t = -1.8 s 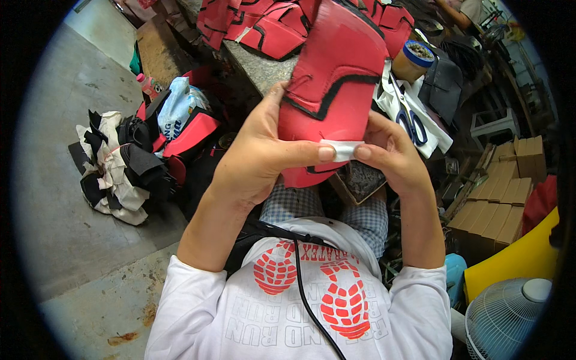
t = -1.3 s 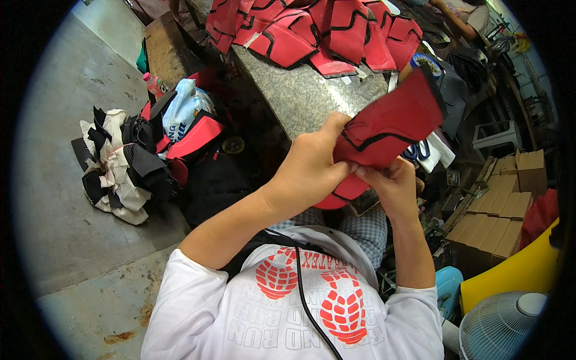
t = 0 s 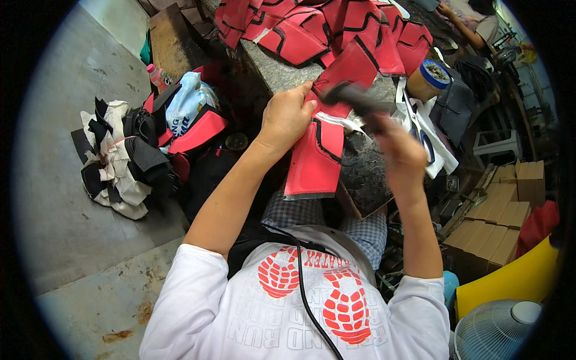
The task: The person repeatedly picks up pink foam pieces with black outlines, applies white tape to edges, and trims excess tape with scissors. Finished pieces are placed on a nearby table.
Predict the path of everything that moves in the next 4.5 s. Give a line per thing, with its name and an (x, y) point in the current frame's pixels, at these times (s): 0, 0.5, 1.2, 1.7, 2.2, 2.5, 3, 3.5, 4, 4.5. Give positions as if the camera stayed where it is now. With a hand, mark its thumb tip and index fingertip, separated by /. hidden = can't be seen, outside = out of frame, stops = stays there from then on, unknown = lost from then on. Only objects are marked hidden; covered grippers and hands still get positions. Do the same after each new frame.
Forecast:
pink foam piece with black outline: (328, 121) (325, 121) (318, 112) (326, 118) (343, 150) (344, 154) (344, 172) (345, 176) (328, 153) (415, 126)
hammer with wooden handle: (362, 102) (369, 127) (378, 156) (380, 161) stops
blue-handled scissors: (418, 130) (418, 130) (418, 130) (429, 139) (380, 244) (386, 202) (381, 192) (382, 194) (408, 138) hidden
left hand: (313, 102)/(311, 82) (311, 96)/(309, 78) (307, 93)/(306, 78) (318, 102)/(307, 89) (334, 135)/(324, 124) (337, 140)/(329, 128) (342, 167)/(346, 156) (342, 167)/(345, 156) (329, 142)/(331, 129) (378, 122)/(370, 96)
right hand: (371, 136)/(368, 114) (381, 146)/(379, 121) (394, 165)/(396, 148) (426, 157)/(424, 151) (365, 222)/(370, 211) (377, 209)/(374, 214) (366, 203)/(381, 197) (366, 200)/(375, 199) (408, 147)/(414, 140) (453, 142)/(447, 106)

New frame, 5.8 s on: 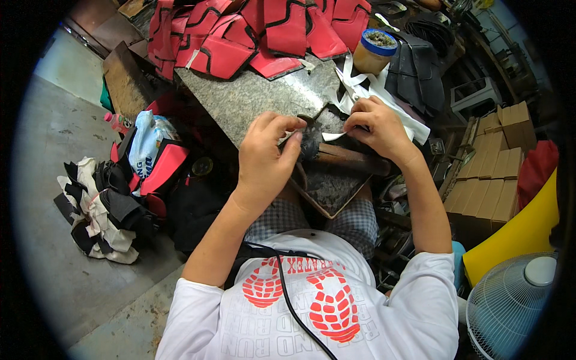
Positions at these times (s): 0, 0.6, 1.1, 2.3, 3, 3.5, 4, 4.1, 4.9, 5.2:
short white tape piece: (333, 137) (326, 142) (314, 133) (326, 137) (323, 157) (323, 170) (336, 138) (335, 142) (327, 134) (315, 136)
pink foam piece with black outline: hidden hidden hidden outside (314, 141) (320, 145) (326, 133) (329, 127) (319, 131) (316, 122)
left hand: (297, 137)/(298, 124) (316, 142)/(315, 144) (293, 112)/(274, 105) outside (279, 144)/(272, 115) (253, 153)/(248, 142) (278, 190)/(281, 172) (270, 193)/(272, 180) (261, 190)/(265, 178) (261, 185)/(269, 168)
right hand: (354, 133)/(349, 125) (341, 139)/(337, 139) (324, 139)/(321, 130) (335, 140)/(331, 137) (332, 160)/(326, 148) (335, 174)/(332, 158) (354, 143)/(350, 123) (354, 146)/(350, 124) (347, 139)/(340, 120) (335, 140)/(327, 122)

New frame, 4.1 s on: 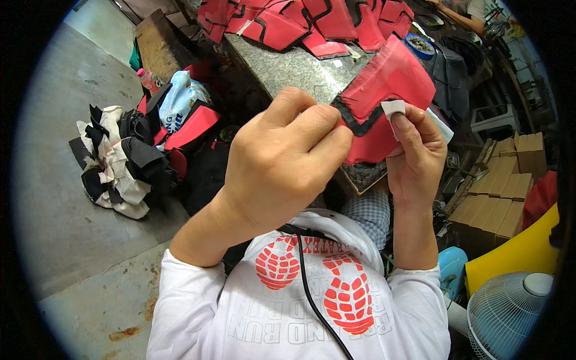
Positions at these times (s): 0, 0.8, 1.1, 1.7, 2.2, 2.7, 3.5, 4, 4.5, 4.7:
short white tape piece: (393, 111) (386, 104) (375, 105) (363, 90) (388, 95) (376, 110) stops
pink foam piece with black outline: (382, 103) (372, 105) (370, 98) (342, 120) (337, 128) (349, 83) (328, 117) stops
glue jar with blue lid: (418, 49) (418, 49) (418, 49) (418, 49) (418, 49) (418, 49) (418, 57) (410, 59) stops
left hand: (325, 148)/(332, 135) (316, 145)/(325, 132) (314, 142)/(327, 126) (321, 121)/(337, 113) (319, 96)/(333, 92) (333, 49)/(342, 49) (416, 70)/(412, 38) (419, 40)/(407, 28) (417, 52)/(415, 39) (414, 49)/(412, 40)
right hand: (402, 122)/(400, 103) (397, 115)/(393, 98) (386, 114)/(382, 98) (374, 99)/(369, 89) (395, 102)/(389, 95) (384, 113)/(385, 95) (397, 68)/(436, 49) (395, 67)/(423, 44) (412, 75)/(424, 66) (412, 85)/(423, 78)

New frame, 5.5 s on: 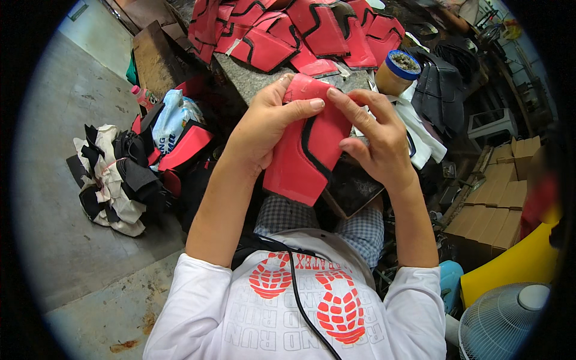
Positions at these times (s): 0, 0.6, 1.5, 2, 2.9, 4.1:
pink foam piece with black outline: (308, 137) (305, 144) (308, 149) (301, 144) (263, 124) (361, 96)
left hand: (318, 99)/(317, 80) (305, 117)/(308, 81) (289, 148)/(292, 95) (278, 142)/(281, 90) (244, 142)/(238, 89) (387, 115)/(386, 99)
right hand: (340, 142)/(340, 94) (405, 179)/(352, 108) (447, 158)/(329, 127) (393, 215)/(330, 134) (333, 181)/(330, 143) (411, 125)/(418, 106)

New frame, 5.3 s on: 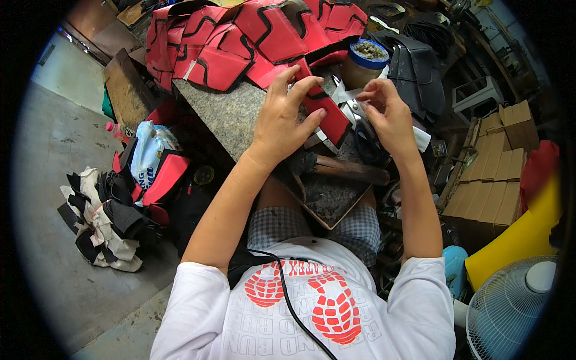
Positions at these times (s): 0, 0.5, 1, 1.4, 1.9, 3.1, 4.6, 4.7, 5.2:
long white tape strip: (353, 94) (361, 91) (374, 126) (385, 142) (319, 144) (358, 129) (316, 181) (322, 188) (332, 161)
long white tape strip: hidden hidden (364, 55) (346, 77) hidden hidden hidden (353, 142) (353, 142)
pink foam piece with black outline: (217, 67) (217, 67) (217, 67) (217, 67) (207, 61) (259, 103) (253, 107) (253, 107) (262, 104)
left hand: (320, 111)/(319, 77) (323, 112)/(320, 77) (353, 77)/(354, 82) (335, 64)/(331, 54) (240, 28)/(238, 17) (266, 95)/(269, 54) (298, 182)/(294, 184) (286, 163)/(282, 164) (246, 91)/(257, 66)
right hand: (363, 105)/(365, 89) (364, 96)/(368, 79) (370, 116)/(381, 88) (386, 101)/(395, 80) (325, 134)/(325, 113) (357, 104)/(363, 91) (332, 173)/(326, 137) (343, 188)/(332, 166) (347, 167)/(344, 153)

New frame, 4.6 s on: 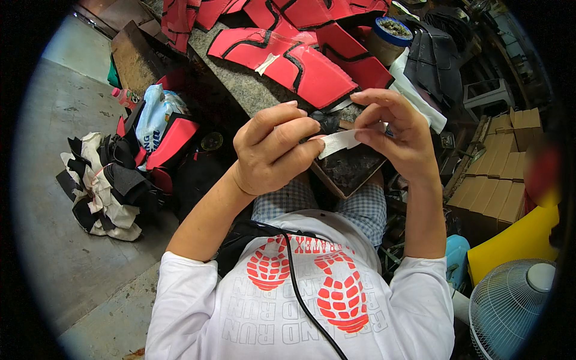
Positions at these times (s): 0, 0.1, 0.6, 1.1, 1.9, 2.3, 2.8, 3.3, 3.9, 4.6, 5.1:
long white tape strip: (340, 141) (344, 150) (351, 129) (381, 121) (487, 82) (467, 57) (469, 75) (438, 112) (409, 62) outside (388, 36)
pink foam piece with black outline: (281, 61) (281, 61) (284, 66) (282, 56) (419, 35) (434, 62) (435, 47) (435, 47) (435, 47) (435, 47) hidden
pink foam piece with black outline: (301, 11) (301, 11) (301, 11) (301, 11) (301, 11) (301, 11) (301, 11) (301, 11) outside outside (186, 64)
left hand: (320, 141)/(319, 141) (308, 122)/(306, 121) (267, 53)/(279, 30) (267, 33)/(274, 15) (346, 67)/(348, 47) (294, 39)/(301, 27) outside outside outside outside (163, 77)/(163, 56)
right hand: (357, 135)/(354, 97) (365, 153)/(358, 128) (365, 137)/(363, 122) (393, 125)/(393, 109) (451, 78)/(489, 44) (442, 54)/(474, 48) (470, 71)/(474, 58) (428, 114)/(445, 84) (401, 61)/(396, 48) outside outside

